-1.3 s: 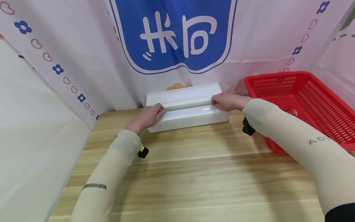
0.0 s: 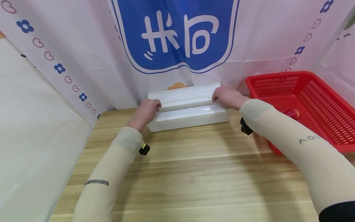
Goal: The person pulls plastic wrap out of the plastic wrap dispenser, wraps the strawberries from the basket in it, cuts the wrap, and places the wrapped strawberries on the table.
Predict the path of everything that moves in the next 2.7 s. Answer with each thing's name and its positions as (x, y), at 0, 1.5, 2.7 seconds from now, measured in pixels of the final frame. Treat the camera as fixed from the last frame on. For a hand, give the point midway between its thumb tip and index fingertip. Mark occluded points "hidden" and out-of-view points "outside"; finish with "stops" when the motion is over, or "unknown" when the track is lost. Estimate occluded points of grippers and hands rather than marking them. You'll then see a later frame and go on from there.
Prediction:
clear plastic wrap sheet: (187, 107) (187, 99) (188, 78)
left hand: (157, 109) (150, 94) (142, 53)
right hand: (209, 101) (214, 87) (223, 51)

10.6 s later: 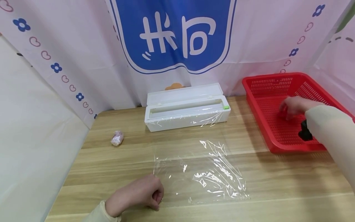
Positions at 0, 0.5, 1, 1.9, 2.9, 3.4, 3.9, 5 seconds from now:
clear plastic wrap sheet: (195, 163) (195, 163) (195, 164) (193, 163) (188, 157) (188, 157) (188, 157) (190, 154)
red strawberry: (283, 113) (284, 110) (280, 91) (211, 137) (194, 175) (193, 180) stops
right hand: (277, 115) (274, 113) (269, 94) (203, 138) (185, 177) (185, 182) (184, 183) (182, 181)

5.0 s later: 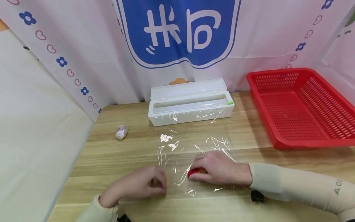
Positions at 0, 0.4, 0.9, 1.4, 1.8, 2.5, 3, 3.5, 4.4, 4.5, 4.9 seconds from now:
clear plastic wrap sheet: (193, 149) (194, 148) (194, 145) (193, 142) (193, 142) (194, 140) stops
right hand: (185, 175) (188, 180) (190, 175) (190, 176) (191, 172) (191, 169) (194, 170) (218, 177) (233, 163) (231, 158) (211, 173)

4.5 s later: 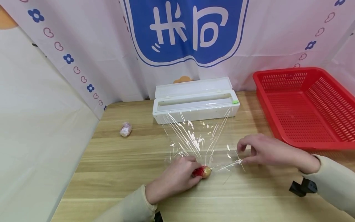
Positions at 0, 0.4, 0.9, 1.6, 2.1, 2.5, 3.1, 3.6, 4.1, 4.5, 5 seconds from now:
clear plastic wrap sheet: (201, 141) (200, 140) (199, 139) (200, 135) (199, 132) (198, 132) (198, 130) (197, 128) (197, 126) (197, 124) (197, 122)
red strawberry: (202, 172) (202, 171) (200, 169) (202, 166) (199, 162) (199, 159) (199, 152) (198, 149) (197, 143) (197, 142) (197, 137)
left hand: (196, 173) (197, 173) (197, 171) (192, 166) (195, 165) (194, 160) (192, 152) (192, 148) (191, 142) (191, 142) (191, 137)
right hand: (235, 158) (214, 172) (201, 173) (197, 166) (195, 161) (199, 157) (196, 152) (196, 147) (195, 143) (195, 139) (193, 137)

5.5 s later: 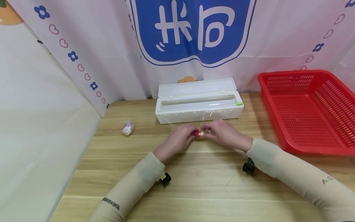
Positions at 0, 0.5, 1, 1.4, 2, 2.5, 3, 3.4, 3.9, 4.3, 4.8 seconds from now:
clear plastic wrap sheet: (200, 121) (200, 120) (200, 119) (202, 119) (211, 128) (211, 128) (212, 128) (212, 128) (219, 130) stops
left hand: (193, 134) (191, 130) (193, 129) (195, 130) (196, 131) (196, 131) (196, 132) (197, 131) (210, 112) (229, 102) (236, 105)
right hand: (196, 133) (194, 131) (194, 129) (197, 126) (222, 109) (227, 111) stops

